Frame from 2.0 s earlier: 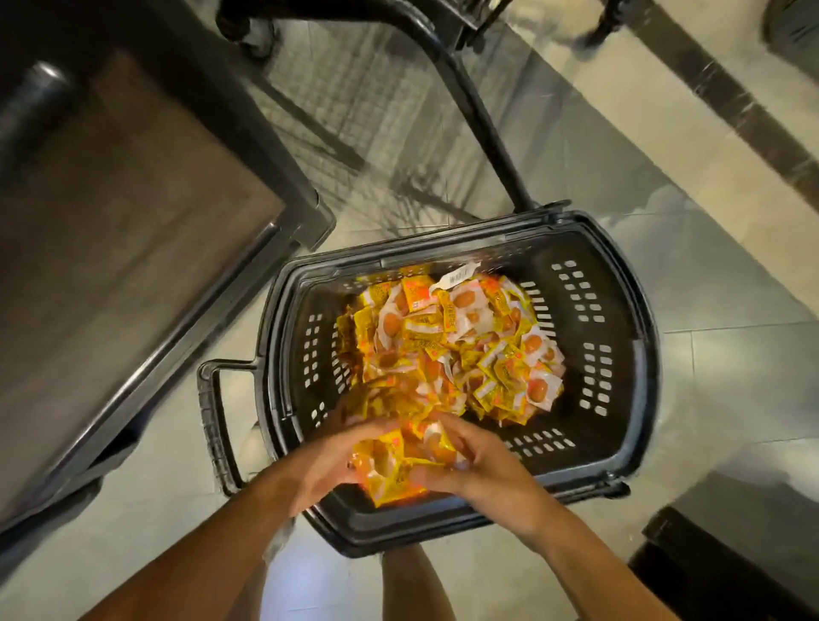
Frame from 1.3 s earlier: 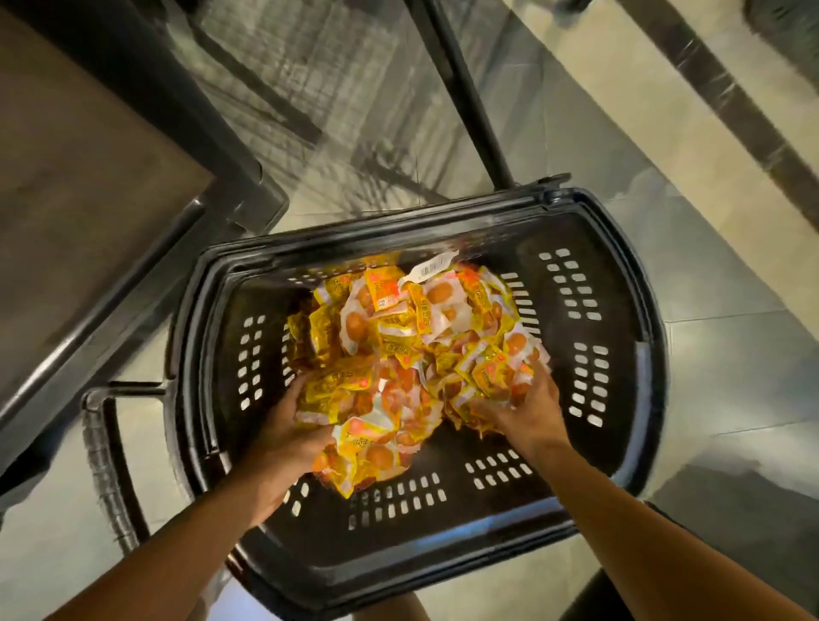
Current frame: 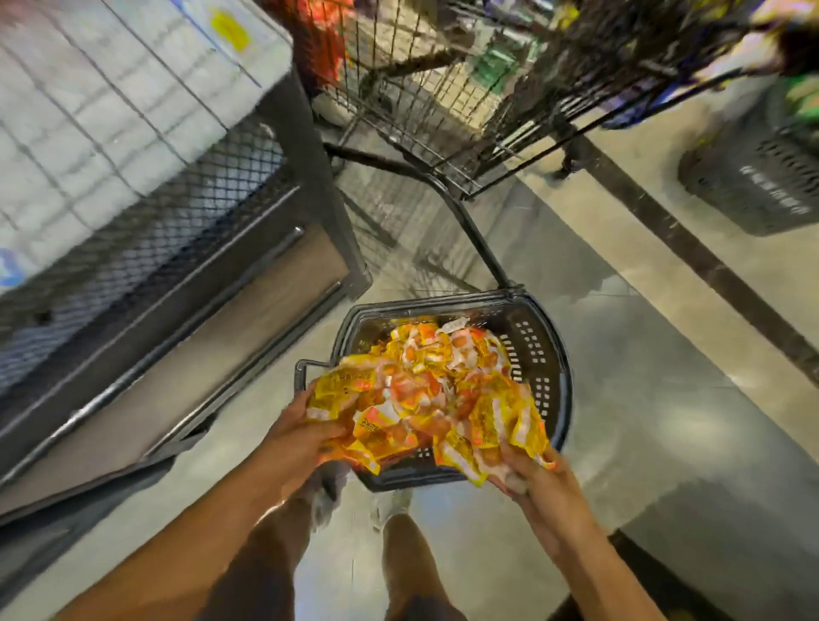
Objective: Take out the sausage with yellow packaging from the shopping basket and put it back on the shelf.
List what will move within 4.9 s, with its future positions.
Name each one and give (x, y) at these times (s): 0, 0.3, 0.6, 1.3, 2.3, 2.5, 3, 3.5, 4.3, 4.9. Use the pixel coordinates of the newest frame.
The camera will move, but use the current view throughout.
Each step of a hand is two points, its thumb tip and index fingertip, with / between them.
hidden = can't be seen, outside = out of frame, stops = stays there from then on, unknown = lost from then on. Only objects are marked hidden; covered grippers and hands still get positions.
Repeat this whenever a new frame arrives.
net bag of yellow sausage packets: (374, 410) (259, 459) (76, 559) outside hidden hidden hidden hidden hidden outside
net bag of yellow sausage packets: (493, 429) (498, 489) (407, 598) outside hidden hidden outside outside hidden hidden
left hand: (352, 437)/(352, 390) (205, 554)/(222, 454) outside unknown
right hand: (500, 449)/(501, 425) (523, 527)/(513, 475) outside/(459, 520) outside unknown

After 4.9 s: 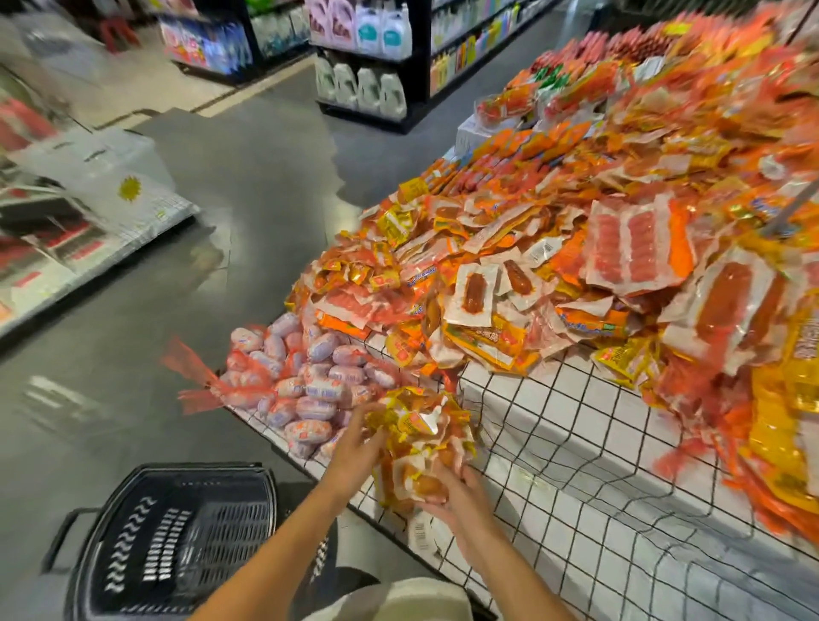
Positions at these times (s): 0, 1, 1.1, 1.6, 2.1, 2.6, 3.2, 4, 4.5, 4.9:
left hand: (391, 428)/(391, 408) (312, 566)/(335, 515) (306, 619)/(333, 566) outside outside outside outside outside outside outside
right hand: (429, 466)/(434, 456) outside outside outside outside unknown

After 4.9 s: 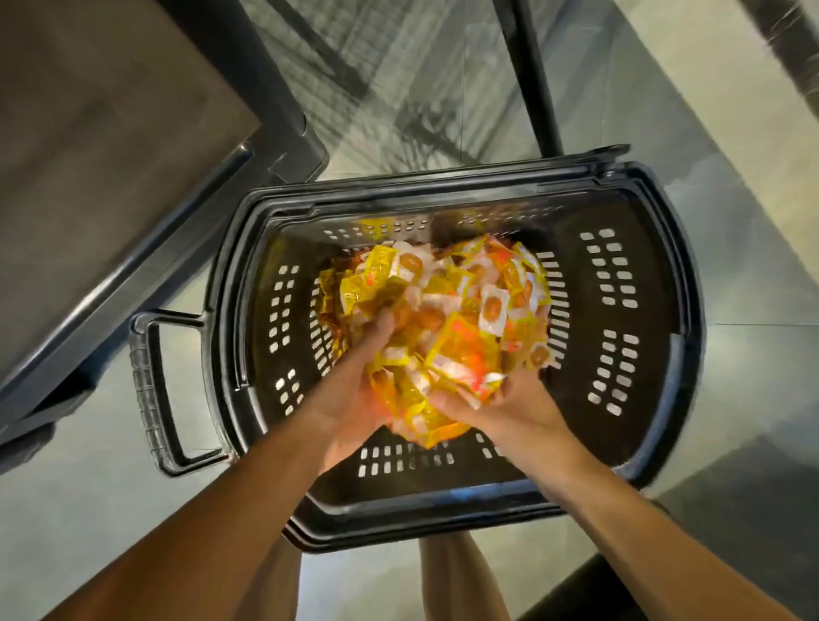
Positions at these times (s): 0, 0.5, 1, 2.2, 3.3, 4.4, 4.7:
net bag of yellow sausage packets: (435, 368) (375, 357) (375, 353) hidden hidden hidden hidden
left hand: (401, 324)/(425, 322) (379, 353)/(338, 311) (376, 349)/(340, 308) unknown
right hand: (430, 397)/(438, 351) (475, 310)/(509, 296) (451, 284)/(525, 284) unknown

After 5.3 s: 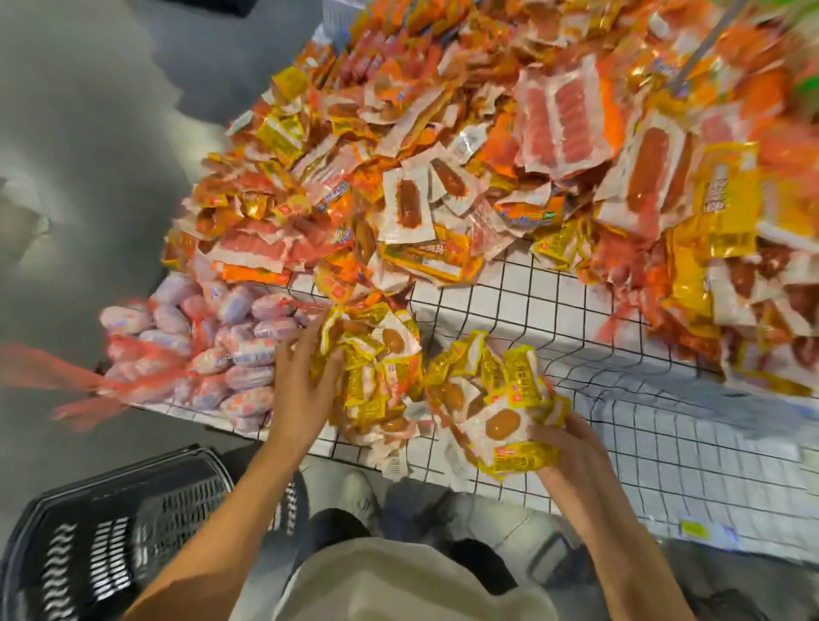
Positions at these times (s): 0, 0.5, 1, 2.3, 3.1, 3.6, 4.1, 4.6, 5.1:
net bag of yellow sausage packets: (369, 365) (376, 356) (380, 367) (461, 456) stops
net bag of yellow sausage packets: (493, 405) (483, 405) (481, 407) (497, 423) stops
left hand: (338, 349)/(325, 314) (403, 381)/(380, 327) (380, 387)/(363, 323) outside outside outside outside outside outside
right hand: (522, 439)/(521, 393) (483, 433)/(508, 395) (477, 432)/(508, 394) outside outside outside outside outside outside

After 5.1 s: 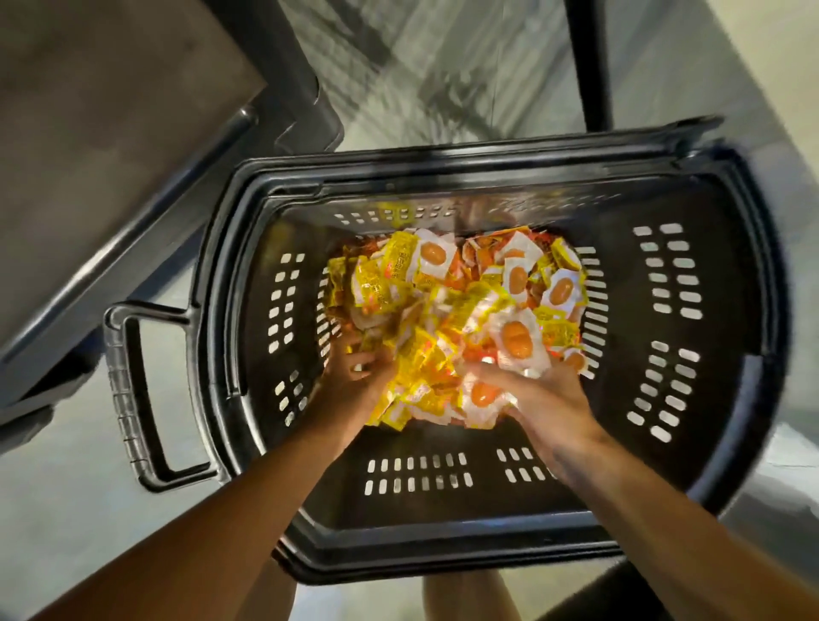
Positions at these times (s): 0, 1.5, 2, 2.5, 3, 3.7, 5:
net bag of yellow sausage packets: (458, 352) (398, 362) (410, 359) (329, 482) hidden hidden hidden
net bag of yellow sausage packets: (557, 335) (518, 357) (522, 360) outside hidden hidden hidden
left hand: (405, 357)/(373, 331) (398, 358)/(380, 340) (439, 380)/(414, 344) outside/(318, 448) unknown
right hand: (466, 369)/(482, 333) (523, 320)/(553, 334) (522, 361)/(536, 346) outside unknown

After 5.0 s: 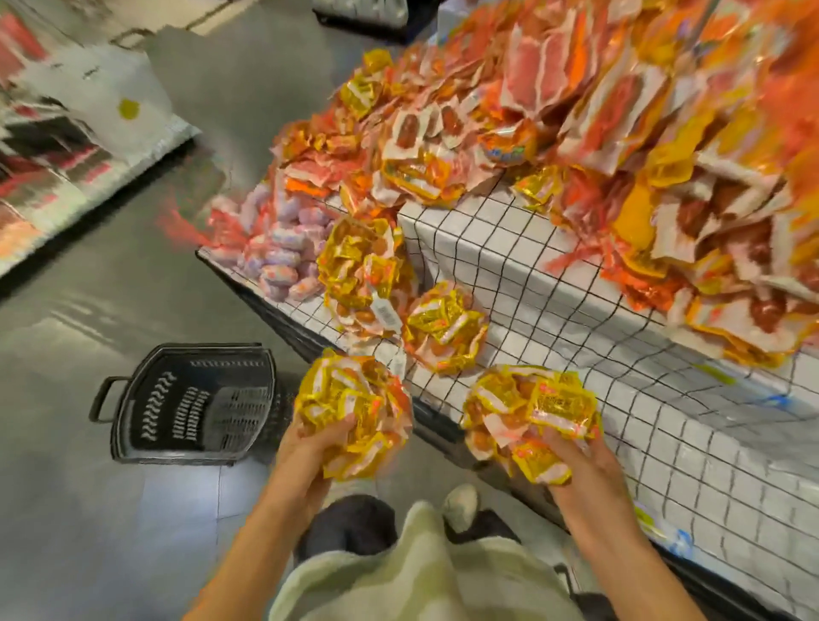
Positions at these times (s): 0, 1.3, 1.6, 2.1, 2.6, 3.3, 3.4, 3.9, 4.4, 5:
net bag of yellow sausage packets: (353, 414) (437, 302) (402, 292) (409, 328) (409, 328) (409, 328) (409, 328) hidden hidden hidden
net bag of yellow sausage packets: (531, 420) (500, 327) (458, 300) (452, 301) (447, 304) (447, 304) (447, 304) hidden hidden hidden
left hand: (356, 426)/(349, 400) (405, 284)/(419, 252) (386, 275)/(397, 241) (408, 316)/(423, 279) (381, 322)/(404, 289) (443, 614)/(461, 558) outside/(487, 598) outside outside outside
right hand: (544, 432)/(549, 409) (494, 322)/(503, 305) (447, 296)/(460, 287) (426, 322)/(473, 284) (434, 361)/(472, 326) outside outside outside outside outside

